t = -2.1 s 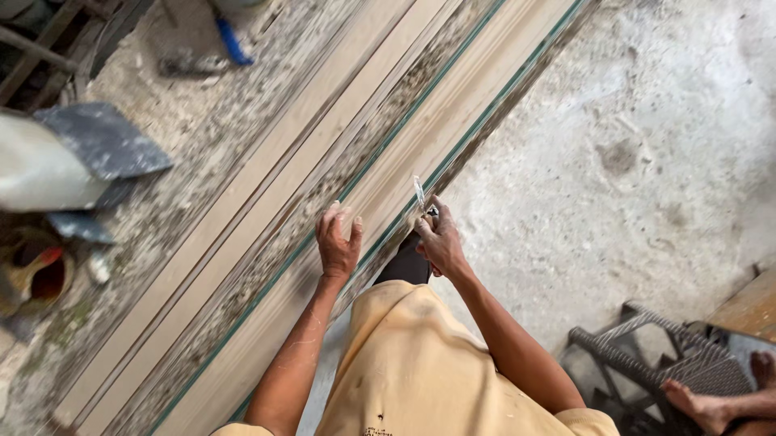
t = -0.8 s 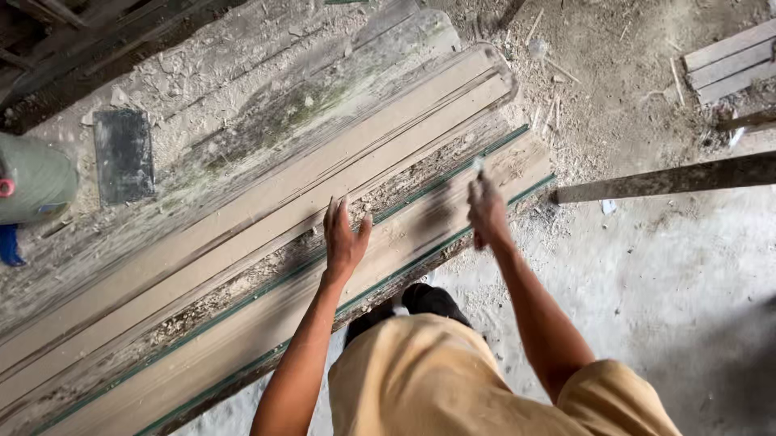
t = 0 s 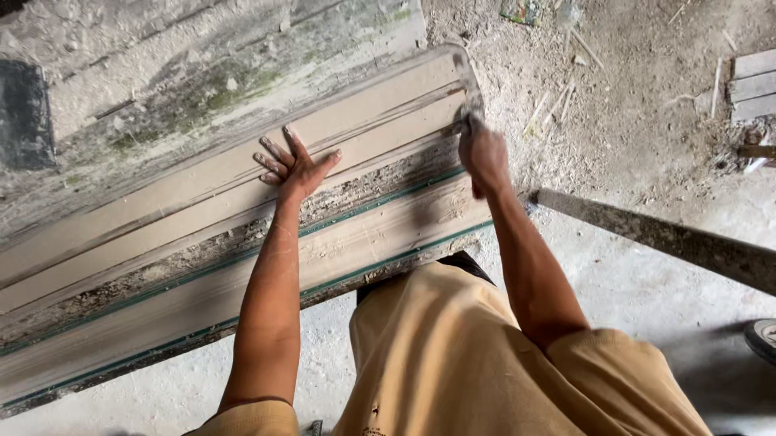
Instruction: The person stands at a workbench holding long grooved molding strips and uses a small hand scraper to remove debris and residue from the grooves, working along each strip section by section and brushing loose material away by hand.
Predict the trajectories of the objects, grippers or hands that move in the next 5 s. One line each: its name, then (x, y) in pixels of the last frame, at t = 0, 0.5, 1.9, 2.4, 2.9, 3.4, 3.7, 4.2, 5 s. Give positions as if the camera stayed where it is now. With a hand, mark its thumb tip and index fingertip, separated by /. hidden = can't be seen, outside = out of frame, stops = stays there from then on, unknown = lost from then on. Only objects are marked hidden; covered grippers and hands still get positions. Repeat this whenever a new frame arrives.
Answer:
red-handled metal scraper: (473, 145) (474, 150) (491, 79) (468, 16) (481, 121) (477, 65) (486, 57) (469, 23) (507, 8)
right hand: (467, 121)/(463, 121) (468, 123)/(468, 121) (477, 59)/(478, 83) (444, 2)/(454, 27) (469, 99)/(466, 98) (459, 57)/(453, 63) (467, 47)/(464, 46) (443, 23)/(431, 11) (505, 10)/(468, 30)

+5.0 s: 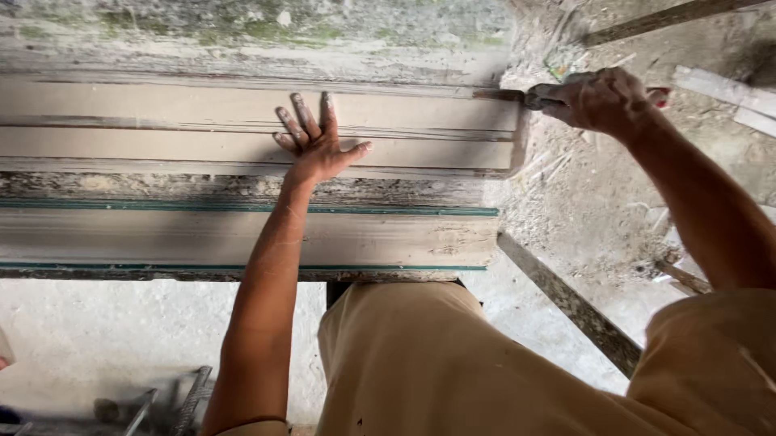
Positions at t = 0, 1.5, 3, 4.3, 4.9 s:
red-handled metal scraper: (582, 97) (524, 92) (480, 86) (323, 62) (392, 68)
left hand: (372, 148)/(325, 98) (384, 150)/(338, 92) (219, 85)/(169, 75) (214, 74)/(170, 62) (221, 76)/(175, 64)
right hand: (580, 97)/(537, 96) (476, 102)/(467, 81) (434, 102)/(428, 81) (290, 86)/(278, 61) (355, 92)/(334, 63)

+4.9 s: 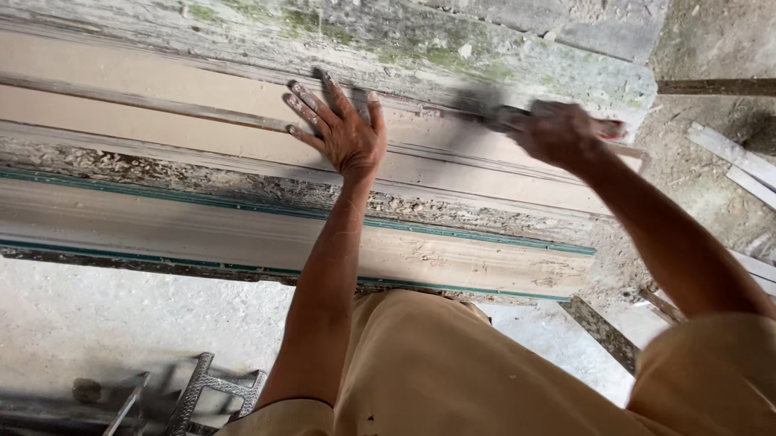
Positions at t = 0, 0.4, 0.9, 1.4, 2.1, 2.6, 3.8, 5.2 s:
red-handled metal scraper: (548, 122) (508, 114) (539, 126) (492, 112) (464, 104) (426, 93) (431, 92) (399, 82)
left hand: (372, 96)/(323, 74) (373, 96)/(327, 73) (342, 81)/(262, 56) (315, 90)/(231, 54) (313, 93)/(241, 65) (311, 90)/(242, 62) (309, 83)/(251, 56) (296, 78)/(249, 61)
right hand: (500, 134)/(486, 104) (464, 126)/(454, 97) (488, 133)/(481, 101) (451, 123)/(443, 94) (415, 115)/(421, 90) (383, 90)/(373, 70) (388, 94)/(382, 77) (349, 91)/(346, 61)

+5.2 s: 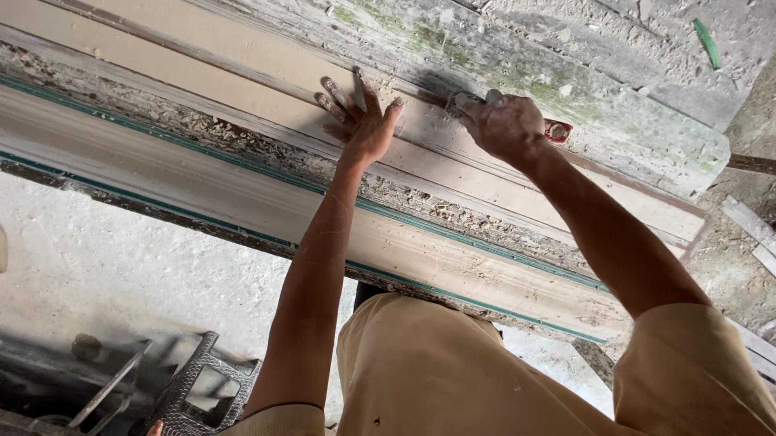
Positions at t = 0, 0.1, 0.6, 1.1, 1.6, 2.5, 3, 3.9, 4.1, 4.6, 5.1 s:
red-handled metal scraper: (500, 116) (478, 104) (484, 96) (438, 87) (653, 200) (681, 208) (670, 204) (553, 145) (572, 154) (536, 132) (528, 127)
left hand: (405, 96)/(359, 72) (404, 91)/(358, 68) (404, 90)/(357, 65) (397, 92)/(354, 68) (384, 98)/(340, 73) (424, 128)/(362, 94) (427, 124)/(365, 93) (452, 116)/(393, 84) (456, 111)/(396, 85) (453, 109)/(393, 80) (445, 108)/(399, 80)
right hand: (452, 116)/(451, 88) (437, 110)/(436, 83) (450, 99)/(461, 108) (402, 93)/(406, 76) (637, 180)/(629, 189) (639, 206)/(633, 182) (624, 192)/(618, 178) (519, 150)/(514, 126) (532, 152)/(531, 137) (494, 134)/(496, 117) (483, 132)/(478, 107)

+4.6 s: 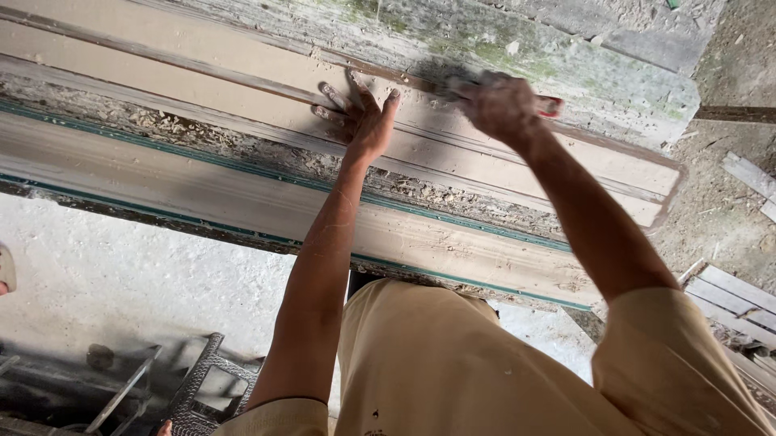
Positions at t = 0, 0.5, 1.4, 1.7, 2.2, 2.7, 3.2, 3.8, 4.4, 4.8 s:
red-handled metal scraper: (497, 98) (486, 93) (566, 241) (600, 272) (652, 253) (612, 234) (585, 229) (576, 220) (589, 226) (531, 199)
left hand: (404, 81)/(345, 59) (395, 80)/(350, 58) (379, 100)/(337, 69) (355, 124)/(348, 143) (434, 152)/(377, 109) (431, 148)/(377, 105) (433, 146)/(379, 103) (437, 147)/(388, 103) (448, 145)/(402, 100) (436, 141)/(395, 94)
right hand: (452, 104)/(456, 87) (441, 103)/(434, 78) (562, 223)/(561, 208) (598, 260)/(604, 248) (616, 237)/(592, 223) (590, 230)/(564, 217) (557, 230)/(545, 210) (559, 219)/(537, 204) (561, 221)/(542, 204) (515, 199)/(494, 183)

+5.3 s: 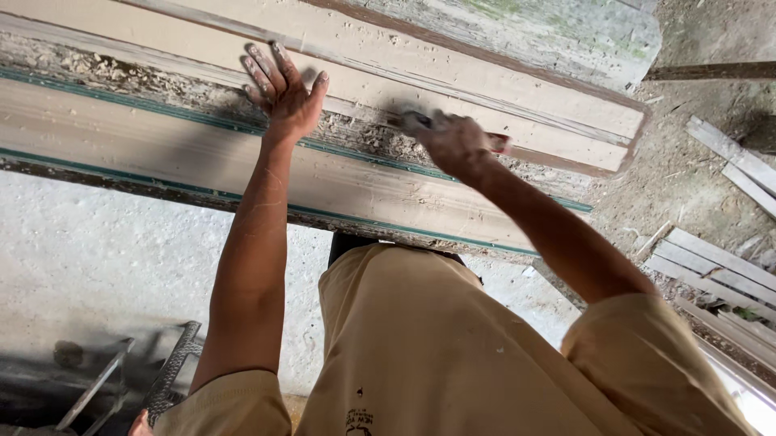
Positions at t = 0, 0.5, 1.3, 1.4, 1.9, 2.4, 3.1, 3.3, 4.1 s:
red-handled metal scraper: (449, 132) (435, 127) (490, 146) (410, 114) (424, 127) (415, 122) (320, 85) (391, 117) (412, 124)
left hand: (330, 75)/(272, 43) (332, 73)/(280, 43) (334, 71)/(283, 35) (330, 68)/(280, 30) (289, 68)/(239, 30) (273, 64)/(246, 29) (252, 54)/(236, 27) (257, 56)/(240, 30) (271, 75)/(241, 37)
right hand: (433, 129)/(409, 117) (421, 126)/(401, 112) (457, 150)/(445, 127) (389, 114)/(369, 100) (409, 126)/(383, 113) (385, 120)/(373, 104) (295, 82)/(275, 72) (363, 111)/(344, 92) (395, 120)/(375, 102)

